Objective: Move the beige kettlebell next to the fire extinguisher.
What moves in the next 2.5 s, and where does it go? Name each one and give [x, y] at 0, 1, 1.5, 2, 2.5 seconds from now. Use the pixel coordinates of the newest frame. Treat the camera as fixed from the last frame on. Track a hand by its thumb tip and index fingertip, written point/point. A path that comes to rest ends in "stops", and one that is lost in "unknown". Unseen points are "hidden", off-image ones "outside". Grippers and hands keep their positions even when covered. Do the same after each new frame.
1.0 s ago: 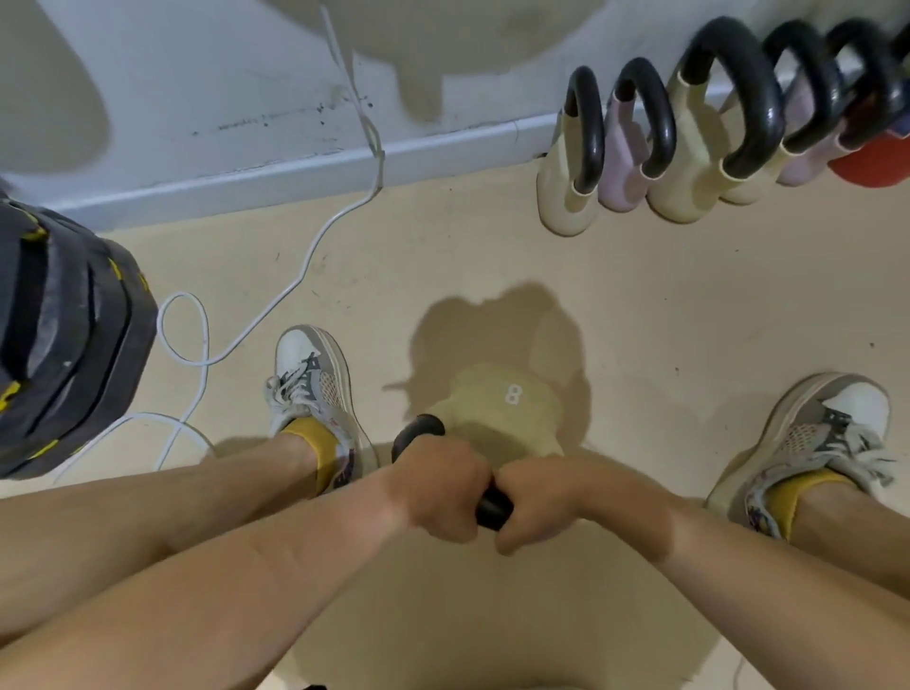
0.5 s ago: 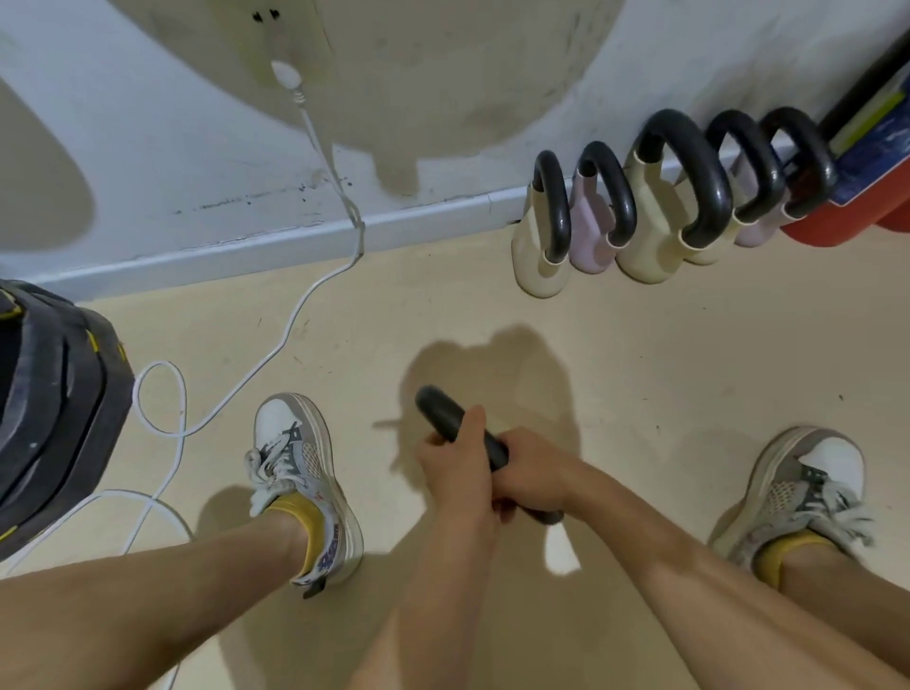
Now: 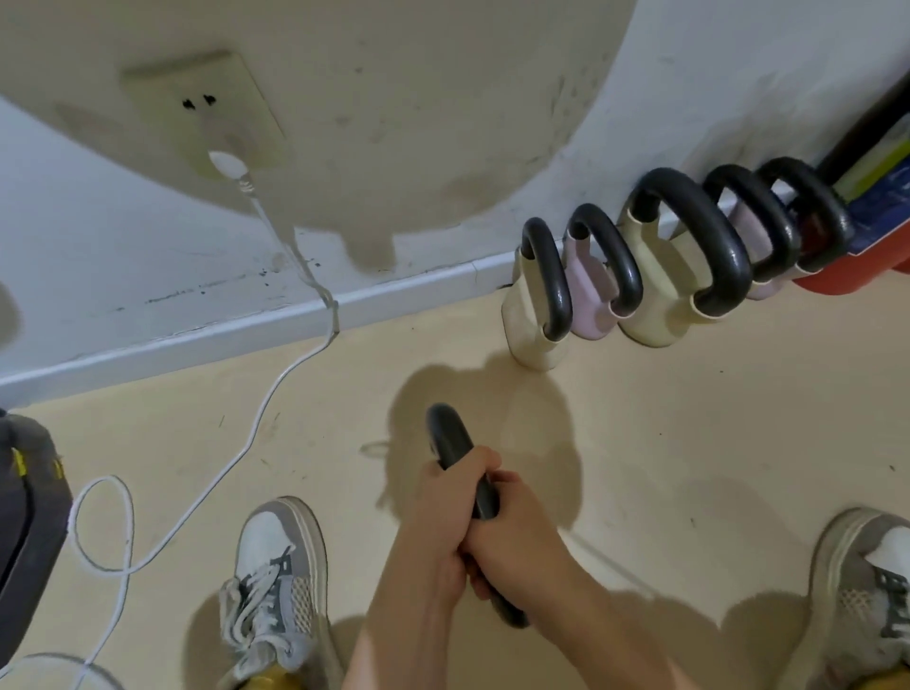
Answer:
beige 8 kettlebell with black handle: [479, 515] [473, 291] [473, 291] [478, 295] [483, 291]
left hand: [500, 456]/[487, 470] [484, 255]/[479, 272] [480, 237]/[469, 264] [491, 283]/[484, 283] [500, 281]/[493, 283]
right hand: [456, 523]/[436, 498] [459, 299]/[456, 293] [462, 294]/[475, 299] [548, 311]/[555, 301] [547, 310]/[558, 302]

